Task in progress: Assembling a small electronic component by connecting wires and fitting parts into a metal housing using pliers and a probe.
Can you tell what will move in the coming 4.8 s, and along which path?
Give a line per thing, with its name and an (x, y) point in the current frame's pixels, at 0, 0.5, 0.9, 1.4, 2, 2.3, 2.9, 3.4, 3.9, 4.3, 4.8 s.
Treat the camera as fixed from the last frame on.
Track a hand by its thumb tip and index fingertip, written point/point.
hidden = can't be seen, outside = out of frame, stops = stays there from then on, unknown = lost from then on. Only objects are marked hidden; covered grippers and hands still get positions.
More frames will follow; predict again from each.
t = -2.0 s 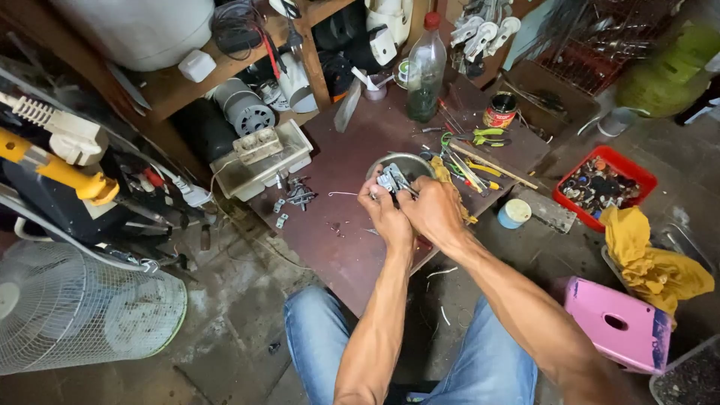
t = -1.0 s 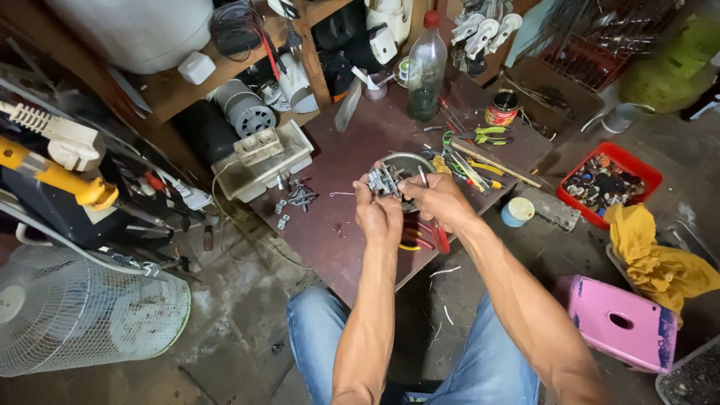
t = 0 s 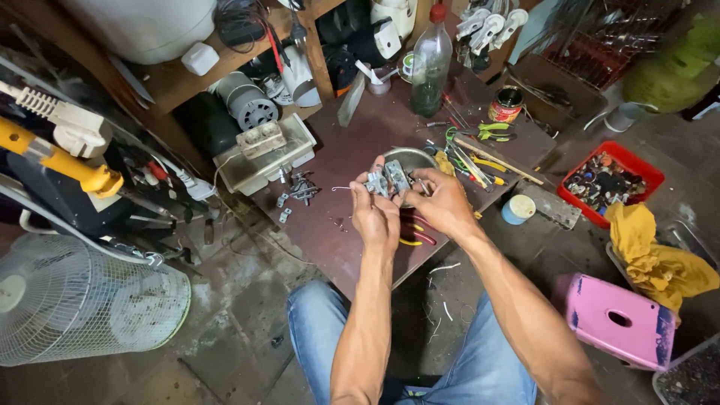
rectangular metal plate with wire loop: (397, 177) (398, 173) (398, 175) (392, 183) (386, 192) (366, 198) (365, 200) (358, 208) stops
metal bracket with round hole: (377, 183) (382, 187) (384, 190) (380, 190) (366, 194) (346, 201) (346, 202) (340, 210) stops
red-handled screwdriver: (428, 189) hidden hidden hidden (423, 175) (428, 176) (438, 178) (513, 202) (511, 212) (505, 210) (505, 212)
red toothbrush: hidden hidden hidden hidden hidden hidden (416, 189) (435, 175) (430, 190) (432, 180) (432, 181)
left hand: (352, 183)/(366, 176) (357, 186)/(371, 178) (359, 189)/(372, 181) (359, 189)/(374, 181) (344, 198)/(359, 192) (323, 204)/(339, 198) (325, 205)/(340, 200) (318, 212)/(334, 206) stops
right hand: (401, 193)/(412, 175) (398, 196)/(396, 185) (396, 200)/(395, 189) (384, 197)/(386, 191) (409, 181)/(411, 174) (412, 184)/(416, 175) (426, 190)/(429, 177) (454, 190)/(449, 189) (450, 207)/(446, 202) (447, 202)/(441, 198) (442, 201)/(442, 197)

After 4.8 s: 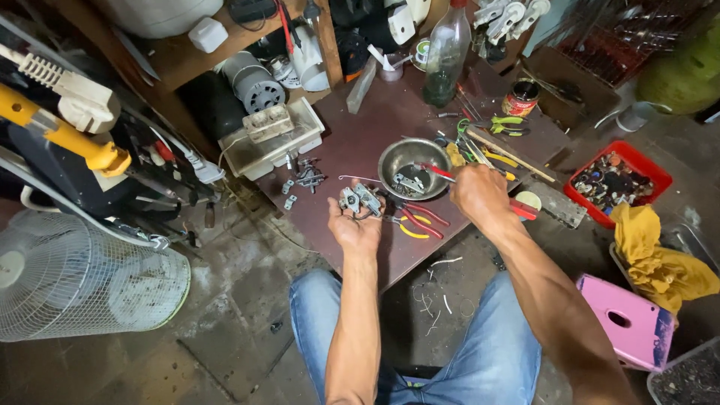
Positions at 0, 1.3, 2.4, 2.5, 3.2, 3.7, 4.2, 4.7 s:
rectangular metal plate with wire loop: (369, 200) (393, 209) (392, 229) (392, 232) stops
metal bracket with round hole: (350, 200) (357, 206) (365, 228) (357, 231) (338, 239) (337, 236) (340, 231) (375, 214)
red-handled screwdriver: (516, 208) (436, 255) (419, 242) (426, 243) (357, 249) stops
left hand: (328, 200)/(344, 196) (331, 199)/(352, 193) (352, 229)/(357, 221) (344, 232)/(348, 224) (324, 242)/(328, 234) (325, 240)/(328, 233) (329, 235)/(332, 226) (365, 215)/(369, 203)
right hand: (452, 194)/(452, 190) (403, 217)/(400, 213) (402, 243)/(407, 242) (407, 235)/(414, 238) (361, 228)/(365, 217) (420, 238)/(410, 226) (418, 230)/(420, 221) (420, 228)/(411, 206)

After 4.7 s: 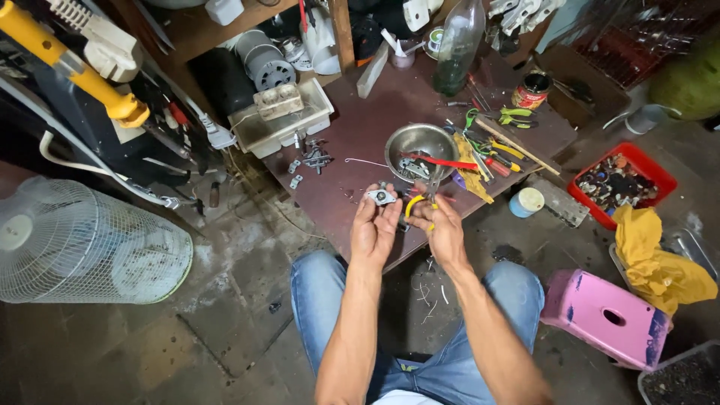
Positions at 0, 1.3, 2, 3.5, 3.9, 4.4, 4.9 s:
metal bracket with round hole: (380, 197) (410, 189) (407, 188) (390, 193) (384, 197) stops
yellow-handled pliers: (423, 201) (430, 223) (429, 218) (456, 188) (462, 180) (479, 184) (473, 173)
left hand: (371, 197)/(375, 186) (401, 182)/(408, 179) (399, 180)/(407, 176) (379, 187)/(386, 183) (372, 191)/(380, 188) stops
right hand: (424, 210)/(417, 189) (422, 222)/(411, 227) (420, 224)/(415, 235) (450, 184)/(446, 195) (452, 174)/(453, 187) (461, 174)/(470, 181) (469, 172)/(481, 179)

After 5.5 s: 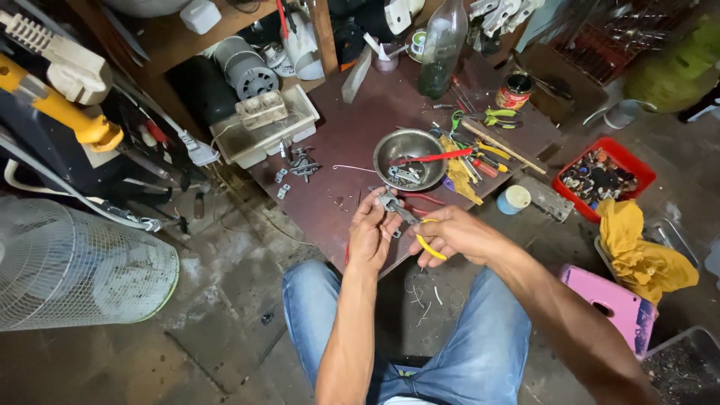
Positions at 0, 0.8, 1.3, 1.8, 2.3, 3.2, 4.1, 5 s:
metal bracket with round hole: (387, 202) (386, 201) (385, 198) (383, 201) (350, 198) (339, 213) stops
yellow-handled pliers: (420, 232) (415, 228) (411, 222) (409, 227) (447, 197) hidden (436, 196) (422, 221)
left hand: (380, 201)/(383, 189) (379, 201)/(380, 190) (378, 200)/(378, 189) (378, 202)/(378, 189) (339, 200)/(338, 190) (326, 216)/(325, 206) (328, 216)/(327, 207) (331, 220)/(331, 208)
right hand: (413, 230)/(409, 238) (410, 221)/(409, 231) (407, 212)/(413, 228) (408, 214)/(408, 236) (440, 195)/(444, 216) (422, 141)/(427, 143) (428, 204)/(439, 197) (434, 167)/(437, 162)

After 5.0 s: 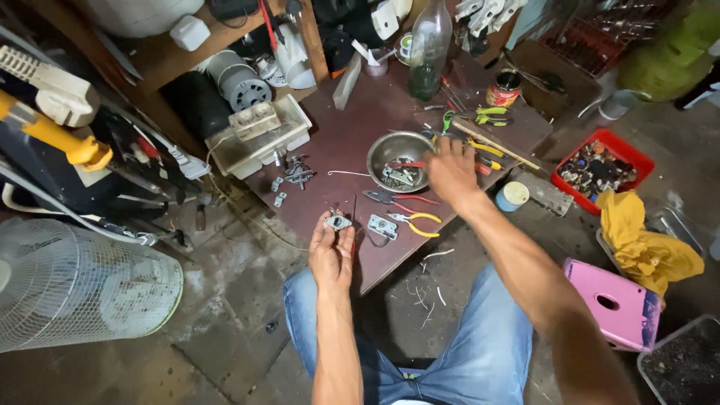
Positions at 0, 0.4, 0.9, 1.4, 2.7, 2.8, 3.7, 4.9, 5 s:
rectangular metal plate with wire loop: (382, 226) (382, 226) (382, 226) (382, 226) (382, 226) (382, 226) (382, 226) (400, 216) (399, 216)
metal bracket with round hole: (338, 222) (335, 225) (336, 226) (336, 225) (359, 209) (362, 209) (346, 180) stops
red toothbrush: (419, 164) (429, 158) (430, 159) (426, 169) (434, 165) stops
left hand: (328, 227)/(328, 216) (326, 230)/(325, 219) (328, 231)/(328, 220) (328, 230)/(327, 219) (354, 215)/(353, 199) (355, 215)/(353, 200) (344, 184)/(341, 177) (414, 239)/(390, 199) (411, 240)/(386, 201)
right hand: (427, 170)/(431, 165) (442, 166)/(445, 172) (446, 170)/(446, 179) (443, 178)/(443, 184) (439, 202)/(431, 194) (443, 215)/(428, 197) (444, 266)/(445, 266) (411, 232)/(415, 203) (401, 239)/(416, 206)

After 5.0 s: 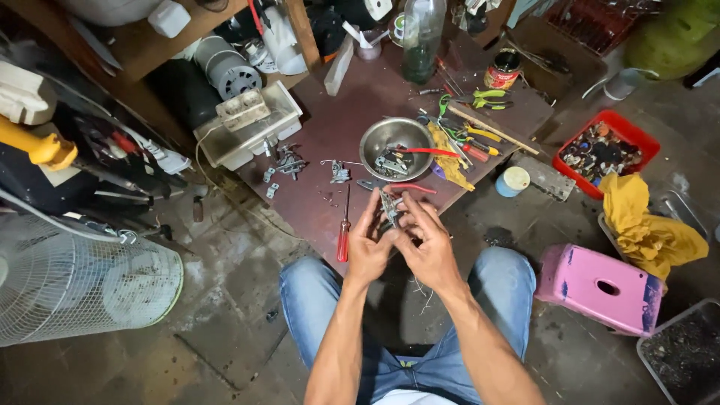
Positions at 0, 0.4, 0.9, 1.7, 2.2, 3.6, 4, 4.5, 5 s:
rectangular metal plate with wire loop: (389, 207) (392, 210) (389, 212) (388, 209) (368, 209) (334, 218) (339, 219) (339, 222) (351, 214)
red toothbrush: (428, 151) (428, 151) (428, 151) (428, 151) (428, 151) (410, 149) stops
small metal clip: hidden hidden hidden hidden (410, 197) (421, 117) stops
left hand: (402, 231)/(376, 191) (396, 228)/(380, 196) (394, 229)/(377, 196) (396, 225)/(357, 194) (387, 230)/(333, 192) (356, 236)/(297, 210) (362, 237)/(303, 210) (362, 238)/(303, 212) (363, 232)/(340, 202)
right hand: (391, 231)/(406, 196) (392, 227)/(407, 202) (388, 226)/(397, 206) (383, 223)/(389, 212) (409, 200)/(415, 192) (425, 148)/(430, 149) (433, 150)/(435, 156) (431, 159)/(436, 159) (428, 147)/(432, 141)

